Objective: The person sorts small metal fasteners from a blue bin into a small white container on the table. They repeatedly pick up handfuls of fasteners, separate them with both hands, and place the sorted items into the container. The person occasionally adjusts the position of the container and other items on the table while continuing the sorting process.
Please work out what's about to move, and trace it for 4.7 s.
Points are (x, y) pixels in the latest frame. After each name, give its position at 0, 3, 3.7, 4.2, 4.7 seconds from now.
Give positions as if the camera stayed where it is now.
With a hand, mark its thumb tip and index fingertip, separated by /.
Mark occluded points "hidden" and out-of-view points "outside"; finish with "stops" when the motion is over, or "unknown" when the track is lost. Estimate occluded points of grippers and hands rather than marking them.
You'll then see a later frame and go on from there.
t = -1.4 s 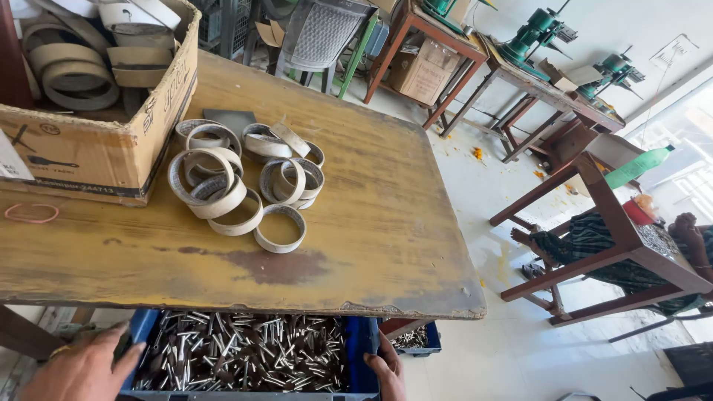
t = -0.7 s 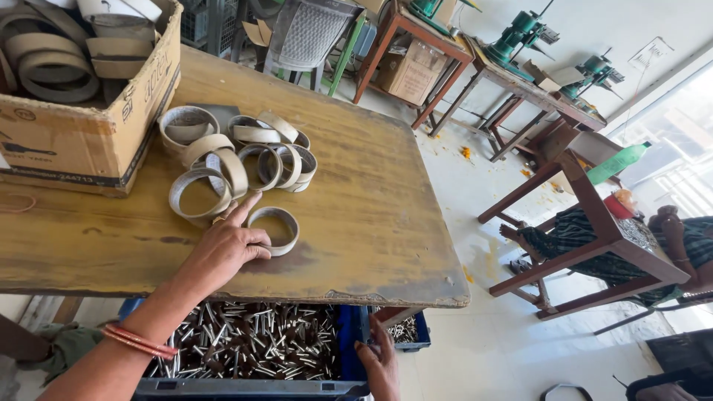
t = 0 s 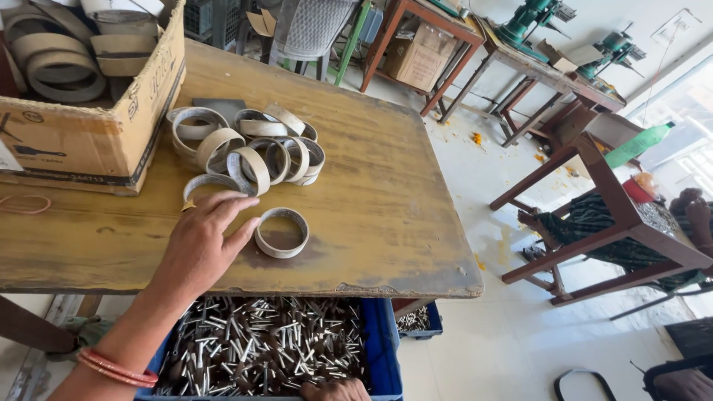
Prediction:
large blue bin of metal parts: (267, 348) hidden (294, 356) stops
wide cardboard tape ring: (211, 194) (226, 212) stops
left hand: (253, 219)/(250, 196) (394, 195)/(393, 190) (281, 374)/(262, 331) (287, 378)/(293, 304) (304, 365)/(322, 325)

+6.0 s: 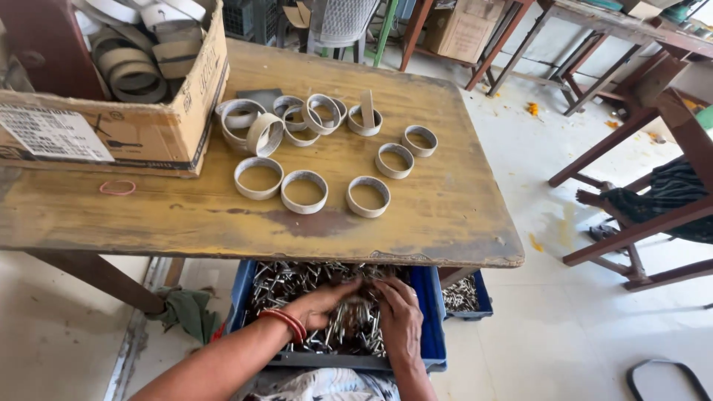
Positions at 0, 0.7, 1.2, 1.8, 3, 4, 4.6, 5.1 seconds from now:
bunch of metal ferrules with brown bristles: (354, 306) (357, 303) (365, 301) (361, 299) (346, 288) (359, 288) (360, 294) (355, 297)
left hand: (367, 286)/(369, 288) (368, 295)/(371, 293) (376, 320)/(378, 300) (372, 313)/(372, 295) (354, 270)/(359, 274) (366, 307)/(365, 290) (360, 305)/(361, 290) (363, 312)/(372, 303)
right hand: (375, 294)/(376, 280) (382, 296)/(380, 285) (380, 298)/(380, 284) (373, 298)/(369, 288) (365, 306)/(355, 286) (375, 299)/(370, 288) (365, 307)/(357, 296) (338, 320)/(351, 272)

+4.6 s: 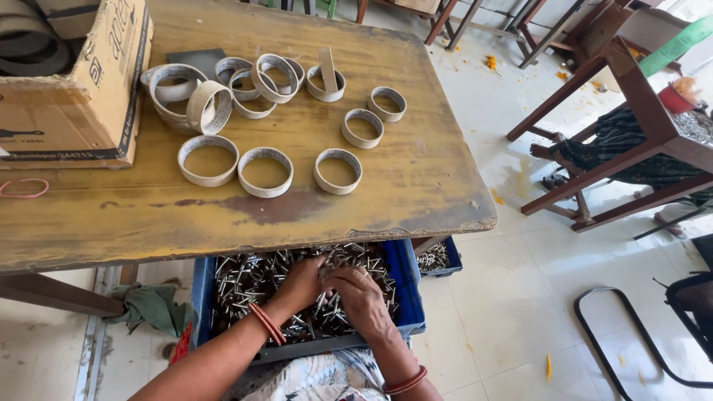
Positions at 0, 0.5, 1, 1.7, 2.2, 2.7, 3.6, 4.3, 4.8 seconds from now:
left hand: (333, 281)/(332, 267) (336, 289)/(344, 278) (335, 267)/(339, 265) (334, 252)/(340, 255) (349, 289)/(357, 276) (339, 257)/(345, 260) (347, 274)/(346, 266) (335, 247)/(345, 249) (344, 282)/(350, 271)
right hand: (337, 287)/(328, 277) (311, 305)/(318, 254) (352, 277)/(345, 264) (346, 288)/(338, 275) (321, 297)/(337, 245) (330, 286)/(332, 262) (347, 279)/(340, 268) (347, 280)/(343, 266) (324, 295)/(331, 252)

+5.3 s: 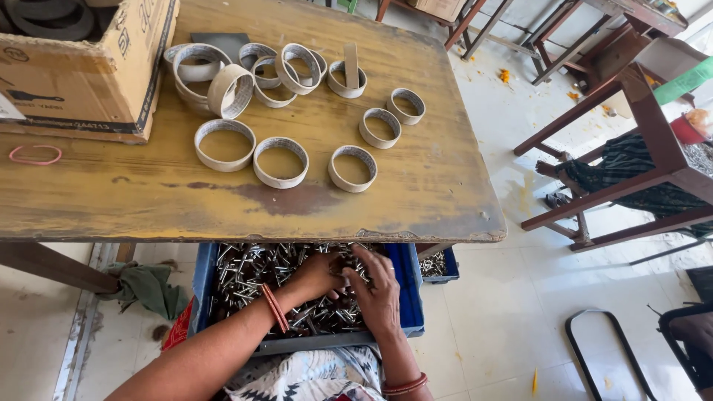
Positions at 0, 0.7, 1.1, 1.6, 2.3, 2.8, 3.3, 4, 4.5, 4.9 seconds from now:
left hand: (348, 280)/(353, 269) (349, 284)/(357, 270) (345, 279)/(347, 250) (351, 284)/(357, 257) (352, 290)/(359, 246) (354, 275)/(357, 256) (344, 276)/(350, 261) (346, 272)/(350, 260) (346, 274)/(351, 266) (340, 265)/(351, 264)
right hand: (354, 269)/(359, 251) (322, 296)/(330, 246) (345, 269)/(350, 248) (366, 264)/(368, 259) (360, 262)/(355, 259) (373, 259)/(372, 254) (343, 282)/(338, 271) (344, 281)/(340, 272) (344, 276)/(347, 259) (338, 286)/(333, 273)

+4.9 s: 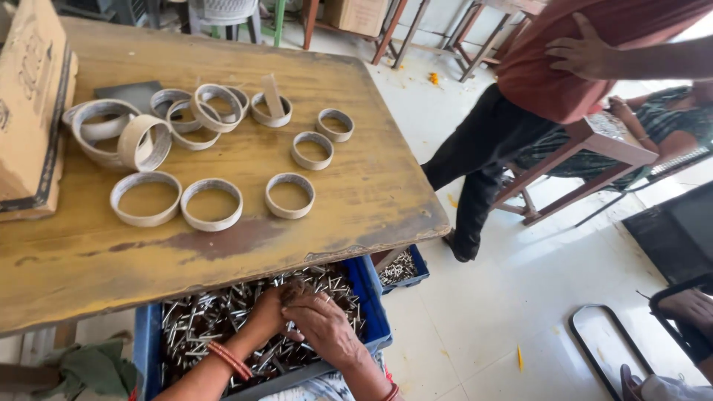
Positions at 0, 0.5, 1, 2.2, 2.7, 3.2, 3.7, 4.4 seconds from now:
left hand: (300, 298)/(311, 294) (300, 286)/(303, 279) (306, 310)/(309, 296) (306, 312)/(307, 293) (304, 311)/(308, 300) (302, 308)/(301, 292) (304, 311)/(307, 293) (303, 301)/(308, 293)
right hand: (294, 321)/(286, 309) (293, 318)/(297, 292) (288, 327)/(288, 274) (299, 300)/(307, 277) (283, 332)/(284, 282) (305, 304)/(299, 295) (301, 302)/(302, 289) (282, 328)/(286, 283)

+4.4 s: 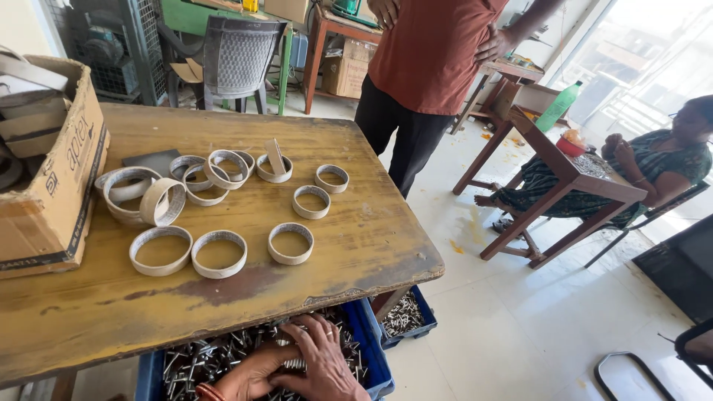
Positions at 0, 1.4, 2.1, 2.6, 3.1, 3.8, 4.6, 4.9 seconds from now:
bunch of metal ferrules with brown bristles: (292, 354) (347, 340) (344, 342) (340, 341) (336, 346) (242, 279) (243, 264) (243, 264)
cardboard tape ring: (219, 254) (219, 254) (219, 254) (219, 254) (221, 251) (239, 288) (247, 282) (247, 282)
left hand: (304, 347)/(310, 340) (292, 322)/(286, 308) (307, 338)/(297, 333) (300, 346)/(293, 340) (245, 282)/(225, 266) (244, 317)/(192, 231) outside/(285, 365) (298, 357)/(331, 314)
right hand: (282, 374)/(286, 326) (348, 309)/(340, 320) (346, 309)/(338, 319) (346, 308)/(337, 318) (342, 313)/(333, 325) (210, 270)/(217, 262) outside/(335, 394) outside

